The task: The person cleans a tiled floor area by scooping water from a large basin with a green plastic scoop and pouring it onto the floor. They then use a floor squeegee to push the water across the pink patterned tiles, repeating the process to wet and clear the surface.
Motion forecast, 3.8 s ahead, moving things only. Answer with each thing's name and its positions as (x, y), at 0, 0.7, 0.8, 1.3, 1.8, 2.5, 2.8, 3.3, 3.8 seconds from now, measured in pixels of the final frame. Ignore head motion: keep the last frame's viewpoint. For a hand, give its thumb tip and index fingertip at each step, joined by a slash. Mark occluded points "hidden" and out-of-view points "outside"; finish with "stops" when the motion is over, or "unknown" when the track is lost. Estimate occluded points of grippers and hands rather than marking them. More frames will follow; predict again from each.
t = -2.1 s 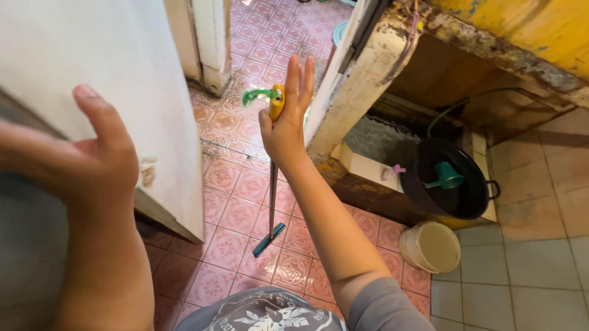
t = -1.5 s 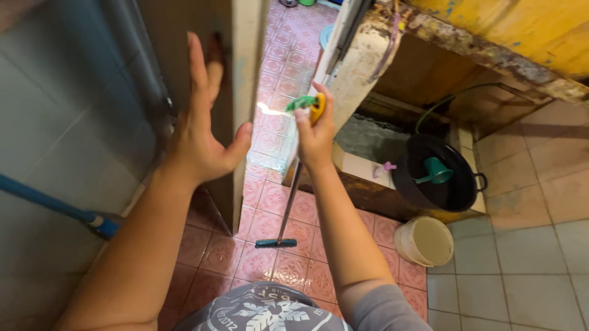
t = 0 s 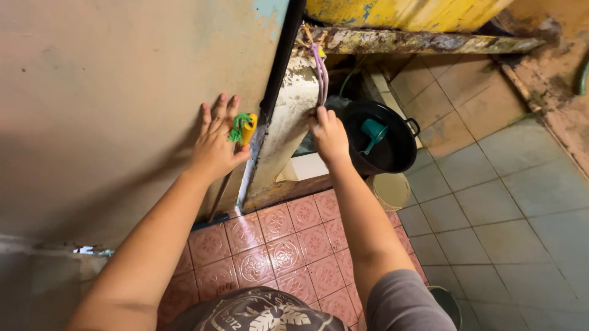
long-handled floor brush with blue head and yellow grip: (227, 177) (229, 174) (226, 175) (226, 178) (233, 181) (386, 206) (407, 239) (422, 253) (414, 239)
bathroom door: (147, 110) (137, 99) stops
metal door hook on a purple cord: (322, 81) (288, 34) (285, 19) outside (286, 17) hidden hidden hidden hidden
left hand: (249, 148)/(237, 101) (247, 147)/(246, 103) (247, 146)/(244, 100) (249, 145)/(247, 105) (253, 151)/(256, 123) (387, 218)/(390, 213) (410, 263)/(410, 261) (416, 279)/(415, 276) (413, 274)/(414, 277)
right hand: (315, 127)/(311, 120) (283, 43)/(291, 46) (274, 28)/(282, 35) outside (263, 64)/(277, 35) (413, 198)/(408, 198) (441, 243)/(435, 260) (450, 264)/(442, 275) (452, 248)/(439, 255)

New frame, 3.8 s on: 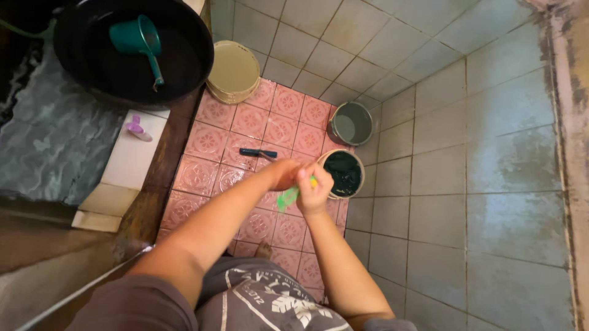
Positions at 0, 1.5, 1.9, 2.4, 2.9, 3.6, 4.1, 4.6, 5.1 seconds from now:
long-handled floor brush with blue head and yellow grip: (276, 163) (294, 128) (305, 127) (291, 103) (282, 92) (286, 95) (285, 93) (325, 110) (350, 90)
left hand: (306, 176)/(308, 175) (308, 168)/(304, 162) (321, 164)/(316, 162) (303, 158)/(303, 150) (300, 136)/(300, 133) (304, 137)/(300, 135) (305, 127)/(304, 127) (325, 146)/(327, 145) (343, 133)/(345, 130)
right hand: (303, 165)/(301, 178) (312, 149)/(305, 156) (326, 155)/(315, 160) (299, 127)/(291, 140) (295, 108)/(289, 120) (306, 100)/(298, 114) (310, 90)/(298, 101) (342, 108)/(331, 110) (359, 95)/(351, 103)

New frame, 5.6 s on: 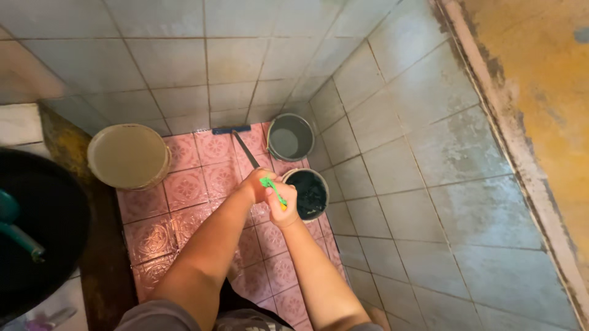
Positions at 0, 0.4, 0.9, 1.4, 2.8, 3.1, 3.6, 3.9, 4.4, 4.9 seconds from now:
long-handled floor brush with blue head and yellow grip: (253, 162) (241, 164) (194, 181) (199, 162) (320, 81) (310, 84) stops
left hand: (281, 195)/(280, 188) (272, 189)/(268, 185) (217, 189)/(217, 189) (211, 183)/(203, 166) (255, 133)/(245, 126) (213, 170)/(199, 165) (170, 199)/(154, 188) (162, 192)/(152, 180) (149, 176)/(145, 171) (156, 193)/(152, 187)
right hand: (268, 186)/(270, 199) (258, 186)/(259, 199) (161, 209)/(169, 203) (210, 147)/(215, 141) (345, 43)/(366, 28) (280, 84)/(284, 69) (196, 165)/(189, 154) (189, 174)/(177, 161) (180, 170)/(162, 162) (181, 157)/(176, 145)

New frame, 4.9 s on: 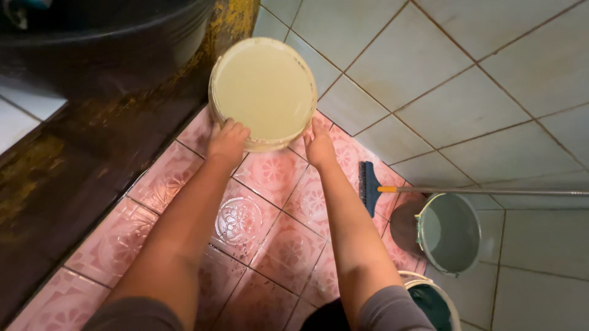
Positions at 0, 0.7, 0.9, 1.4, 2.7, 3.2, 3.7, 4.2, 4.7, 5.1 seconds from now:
cream bucket of water: (263, 94) (204, 195) (181, 216) (183, 212) outside outside outside outside hidden hidden
left hand: (241, 145)/(245, 134) (168, 250)/(158, 233) (162, 282)/(156, 266) (178, 264)/(161, 244) outside outside outside outside (31, 330)/(23, 319) (308, 321)/(299, 285)
right hand: (304, 136)/(313, 118) (267, 165)/(264, 161) (239, 164)/(234, 154) (232, 155)/(226, 148) outside outside outside outside (150, 283)/(159, 252) (328, 284)/(339, 268)

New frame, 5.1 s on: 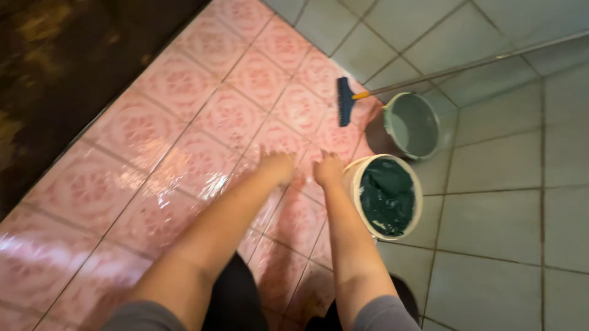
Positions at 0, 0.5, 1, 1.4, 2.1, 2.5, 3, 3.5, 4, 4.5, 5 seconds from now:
white bucket with dark soaking cloth: (385, 197) (382, 195) (376, 198) (357, 214) (278, 215) (175, 203) outside outside outside (16, 317) (16, 317)
left hand: (299, 175)/(291, 154) (359, 189)/(353, 165) (342, 188)/(348, 165) (323, 217)/(326, 187) (232, 206)/(243, 173) (115, 226)/(99, 190) outside (44, 314)/outside outside (224, 155)/(214, 118) (354, 167)/(371, 146)
right hand: (315, 163)/(324, 151) (398, 222)/(422, 213) (395, 235)/(411, 222) (389, 232)/(395, 226) (322, 229)/(323, 232) (240, 185)/(244, 191) (97, 271)/(67, 238) (51, 297)/(4, 260) (111, 224)/(86, 195) (247, 135)/(257, 109) (377, 159)/(401, 140)

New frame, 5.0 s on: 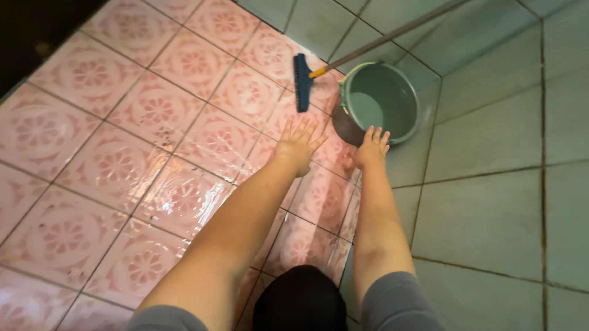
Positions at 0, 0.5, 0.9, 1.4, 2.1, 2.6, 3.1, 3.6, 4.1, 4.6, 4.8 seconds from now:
small gray-green bucket: (376, 104) (378, 103) (376, 112) (362, 154) (323, 196) (289, 217) (242, 212) (148, 218) (24, 240) outside outside
left hand: (304, 160)/(324, 133) (293, 165)/(307, 144) (281, 159)/(289, 137) (293, 176)/(297, 145) (294, 177)/(300, 148) (247, 189)/(269, 161) (199, 201)/(215, 164) (83, 215)/(89, 173) outside outside outside
right hand: (346, 151)/(373, 125) (361, 149)/(372, 125) (362, 150)/(365, 141) (331, 178)/(335, 173) (282, 233)/(288, 230) (296, 227)/(303, 223) (295, 146)/(287, 143) (202, 170)/(197, 176) (154, 125)/(158, 122) (77, 229)/(64, 201) (68, 267)/(57, 244)

